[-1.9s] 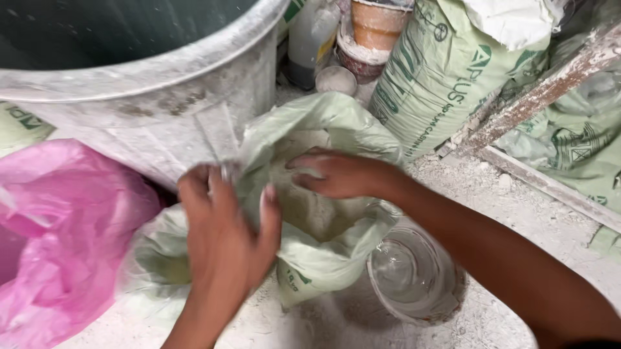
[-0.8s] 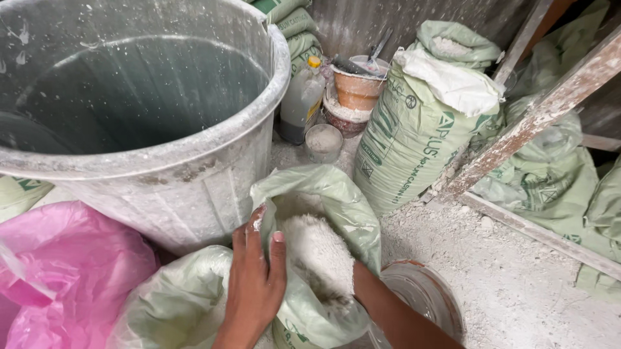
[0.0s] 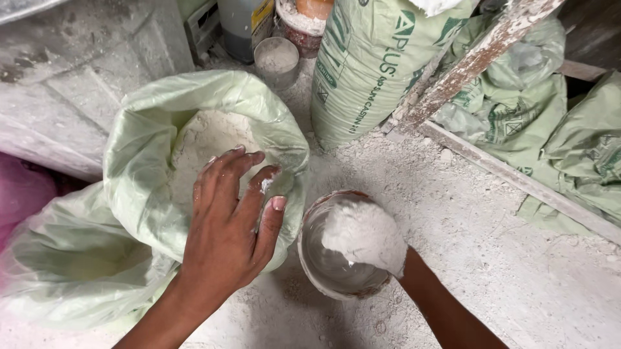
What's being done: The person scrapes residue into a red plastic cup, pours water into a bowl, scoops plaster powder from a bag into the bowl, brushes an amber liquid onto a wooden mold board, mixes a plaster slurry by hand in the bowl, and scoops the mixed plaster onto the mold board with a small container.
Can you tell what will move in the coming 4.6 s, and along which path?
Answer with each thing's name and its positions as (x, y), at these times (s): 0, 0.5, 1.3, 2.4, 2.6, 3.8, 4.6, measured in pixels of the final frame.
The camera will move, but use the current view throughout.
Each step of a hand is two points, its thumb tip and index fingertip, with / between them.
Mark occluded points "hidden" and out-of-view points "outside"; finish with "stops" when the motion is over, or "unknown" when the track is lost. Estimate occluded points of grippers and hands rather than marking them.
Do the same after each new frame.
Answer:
open green bag of plaster powder: (208, 165) (208, 165) (184, 184) (210, 173) (212, 177) (184, 171) (206, 174)
left hand: (279, 200)/(273, 169) (244, 206)/(234, 181) (205, 247)/(194, 251) (244, 243)/(245, 235) (244, 242)/(244, 234) (225, 252)/(216, 256) (238, 248)/(237, 236)
right hand: (336, 226)/(334, 227) (363, 227)/(372, 228) (236, 210)/(246, 197) (355, 214)/(348, 214) (355, 224)/(351, 225) (239, 178)/(228, 185) (363, 219)/(361, 214)

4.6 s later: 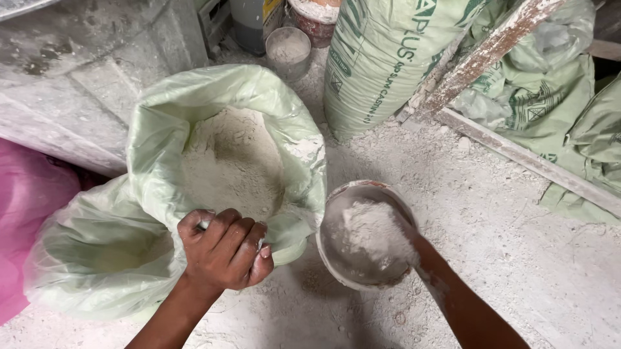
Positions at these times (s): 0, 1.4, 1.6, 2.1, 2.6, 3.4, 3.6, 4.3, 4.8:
open green bag of plaster powder: (229, 163) (239, 160) (233, 164) (227, 163) (244, 168) (245, 161) (238, 162) (232, 167) (241, 165)
left hand: (261, 238)/(260, 226) (258, 255)/(247, 254) (258, 249)/(247, 250) (254, 237)/(241, 247) (264, 259)/(246, 264) (260, 261)/(245, 268) (259, 254)/(245, 262) (256, 241)/(241, 252) (253, 241)/(239, 255)
right hand: (380, 210)/(377, 205) (269, 173)/(261, 176) (319, 163)/(305, 162) (380, 206)/(378, 201) (279, 172)/(270, 164) (270, 163)/(258, 167) (326, 155)/(310, 154) (376, 212)/(372, 193) (315, 150)/(316, 157)

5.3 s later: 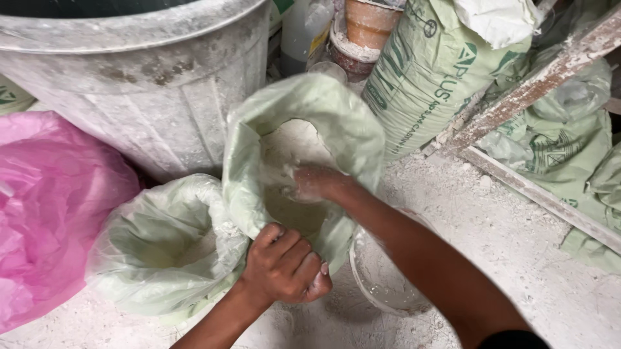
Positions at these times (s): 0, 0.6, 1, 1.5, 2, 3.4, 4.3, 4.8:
orange plastic mixing bowl: (391, 267) (391, 267) (391, 267) (391, 267) (396, 259) outside outside outside
open green bag of plaster powder: (303, 170) (298, 178) (290, 177) (280, 176) (274, 168) (274, 168) hidden hidden
left hand: (316, 261)/(300, 268) (318, 262)/(305, 265) (320, 252)/(306, 259) (305, 229)/(292, 245) (384, 267)/(383, 240) unknown
right hand: (283, 191)/(288, 169) (285, 213)/(292, 211) (363, 204)/(362, 203) (392, 242)/(394, 234) (399, 256)/(399, 244) outside outside outside

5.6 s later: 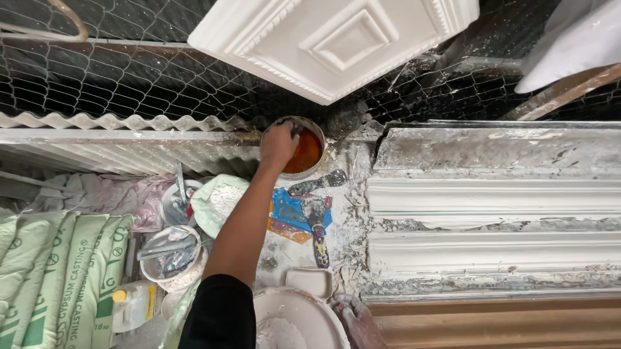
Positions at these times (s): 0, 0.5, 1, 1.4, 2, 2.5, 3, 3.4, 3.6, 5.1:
wide paintbrush: (294, 130) (282, 147) (261, 146) (305, 175) (576, 346) outside outside outside outside outside
left hand: (298, 134)/(292, 126) (293, 148)/(291, 136) (271, 129)/(268, 127) (296, 171)/(297, 161) outside outside outside outside outside outside
right hand: (343, 308)/(336, 301) (342, 299)/(337, 296) (356, 307)/(351, 304) outside/(389, 341) outside outside outside outside outside outside

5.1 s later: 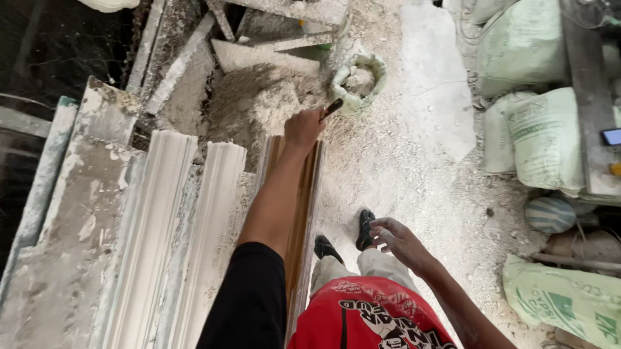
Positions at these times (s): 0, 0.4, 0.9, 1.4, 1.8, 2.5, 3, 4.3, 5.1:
wide paintbrush: (326, 111) (297, 210) outside outside outside outside outside outside (263, 324)
left hand: (328, 119)/(323, 110) (306, 215)/(307, 201) outside outside outside outside outside outside (269, 328)/(254, 317)
right hand: (379, 229)/(373, 227) (387, 257)/(381, 250) outside/(366, 334) outside outside outside outside outside outside

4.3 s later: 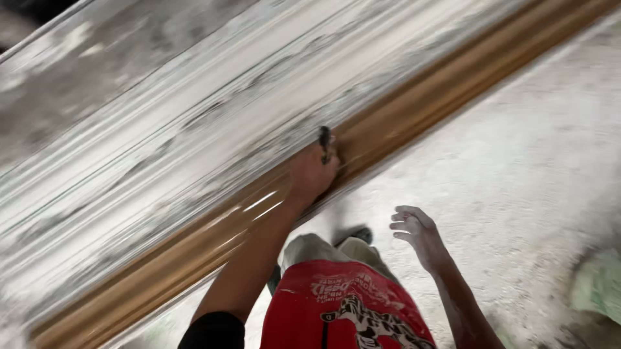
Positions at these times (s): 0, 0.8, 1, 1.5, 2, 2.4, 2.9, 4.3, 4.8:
wide paintbrush: (326, 145) outside outside outside outside outside (374, 104) (35, 340) (203, 213)
left hand: (334, 153)/(327, 148) outside outside outside outside outside (372, 108)/(366, 89) (45, 337)/(33, 325) (218, 215)/(219, 215)
right hand: (408, 215)/(399, 210) outside/(599, 72) outside outside outside outside/(611, 44) (474, 128)/(458, 133) (259, 266)/(266, 269) (350, 254)/(345, 257)

